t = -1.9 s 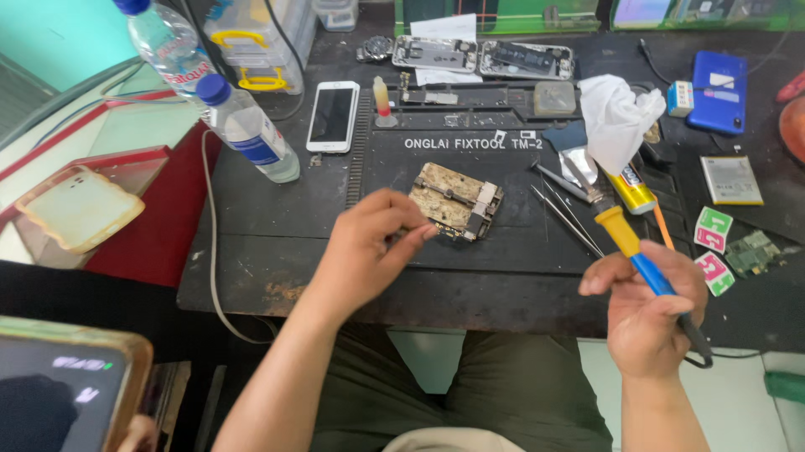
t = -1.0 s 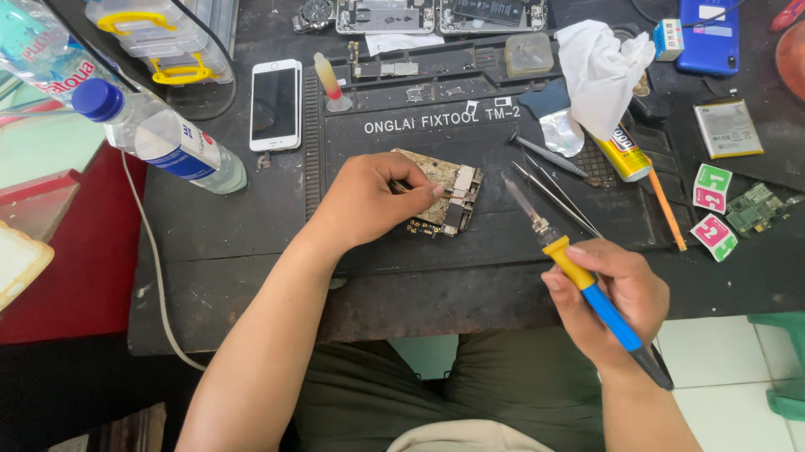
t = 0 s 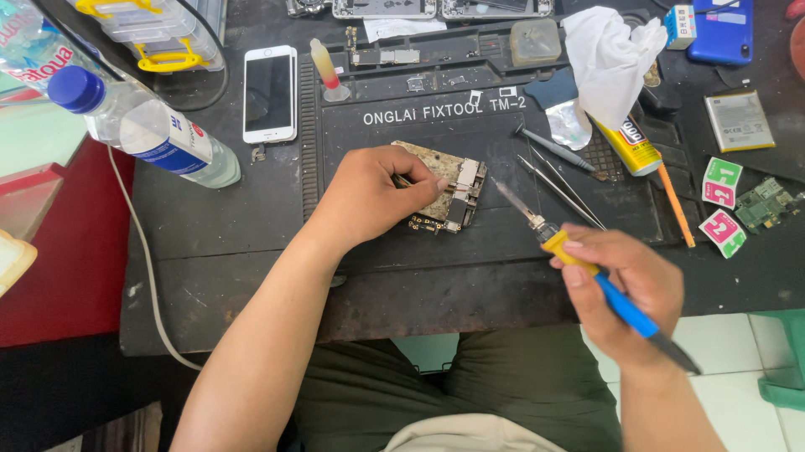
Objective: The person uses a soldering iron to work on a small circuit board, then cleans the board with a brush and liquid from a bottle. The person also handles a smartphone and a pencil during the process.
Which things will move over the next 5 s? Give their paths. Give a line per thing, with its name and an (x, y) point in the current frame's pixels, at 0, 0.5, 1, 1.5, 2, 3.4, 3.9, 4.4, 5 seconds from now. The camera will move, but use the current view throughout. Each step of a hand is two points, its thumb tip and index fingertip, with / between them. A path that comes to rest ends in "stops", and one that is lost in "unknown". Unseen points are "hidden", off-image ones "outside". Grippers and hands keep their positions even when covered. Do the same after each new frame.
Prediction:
blue and yellow soldering iron: (591, 270) (575, 263) (567, 265) (563, 264) (565, 263) outside outside outside outside
thin solder wire: (454, 186) (454, 184) (453, 186) (452, 185) (454, 185) hidden hidden hidden (370, 125)
right hand: (572, 269)/(569, 253) (550, 266)/(550, 248) (542, 267)/(542, 248) (540, 268)/(543, 246) (540, 265)/(542, 246) outside outside outside outside

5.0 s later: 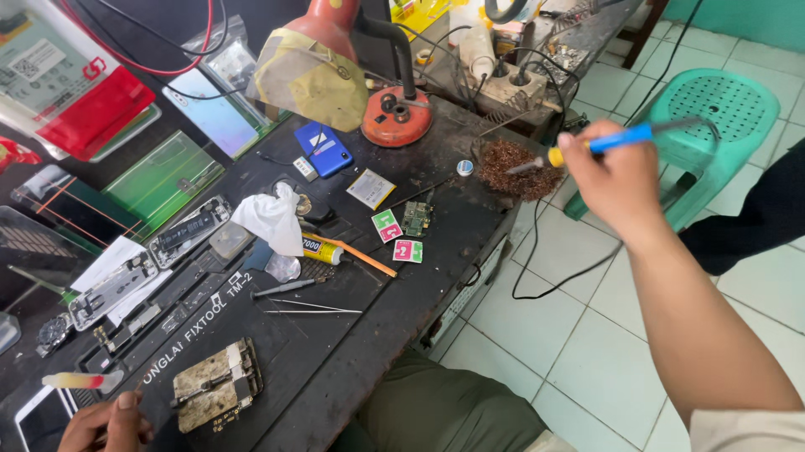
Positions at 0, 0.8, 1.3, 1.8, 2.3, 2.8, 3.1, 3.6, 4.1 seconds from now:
blue and yellow soldering iron: (581, 149) (575, 167) (584, 162) (558, 130) (608, 172) (643, 191) (578, 209) (350, 350) (308, 388)
thin solder wire: (138, 387) (137, 384) (138, 384) (140, 384) (137, 383) (135, 384) (160, 383) (206, 383) (215, 377)
left hand: (128, 392)/(139, 399) (129, 390)/(136, 396) (132, 384)/(148, 395) (132, 389)/(148, 395) (129, 390)/(137, 394) (128, 389)/(133, 403) (140, 388)/(144, 401) (195, 394)/(194, 394) (198, 391)/(206, 391)
right hand: (562, 140)/(570, 159) (544, 170)/(556, 166) (563, 161)/(577, 167) (534, 130)/(544, 132) (578, 172)/(584, 165) (614, 178)/(616, 181) (552, 204)/(553, 194) (322, 358)/(325, 343) (294, 400)/(287, 384)

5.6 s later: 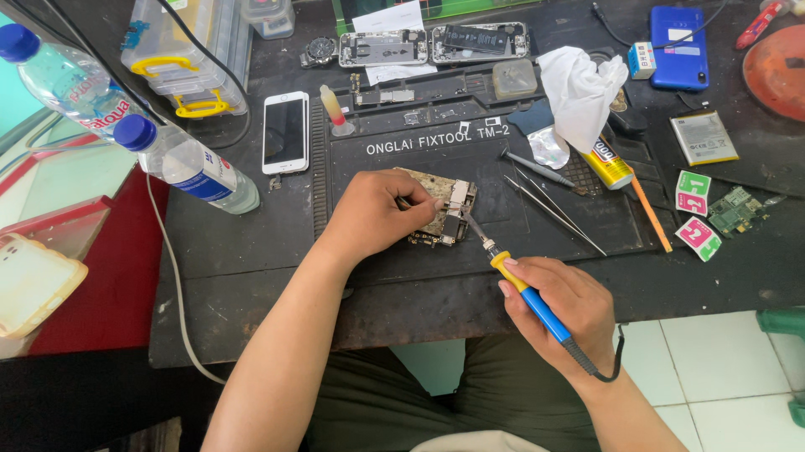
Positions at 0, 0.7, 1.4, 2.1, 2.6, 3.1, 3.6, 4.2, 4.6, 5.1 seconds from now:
blue and yellow soldering iron: (523, 289) (524, 289) (524, 289) (525, 289) (527, 289) (526, 288) (527, 286) (580, 240) (566, 243) (564, 244)
right hand: (507, 284)/(509, 268) (506, 284)/(509, 269) (507, 285)/(510, 268) (508, 285)/(511, 268) (508, 284)/(512, 269) (508, 284)/(512, 268) (511, 284)/(513, 266) (557, 234)/(550, 226) (542, 240)/(539, 227) (539, 240)/(536, 227)

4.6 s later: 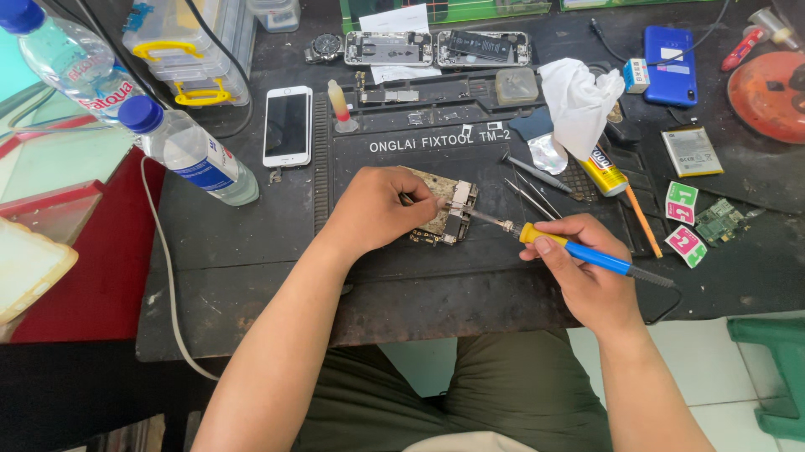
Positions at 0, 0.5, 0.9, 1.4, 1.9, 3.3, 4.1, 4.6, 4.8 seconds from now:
left hand: (431, 200)/(436, 207) (433, 202)/(437, 207) (430, 205)/(433, 211) (437, 204)/(426, 220) stops

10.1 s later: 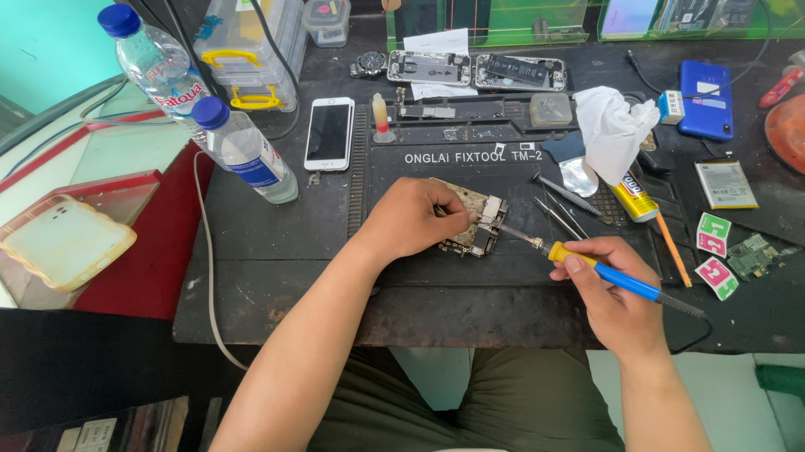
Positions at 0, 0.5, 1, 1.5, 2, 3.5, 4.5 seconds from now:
left hand: (471, 216)/(455, 230) (464, 216)/(468, 222) stops

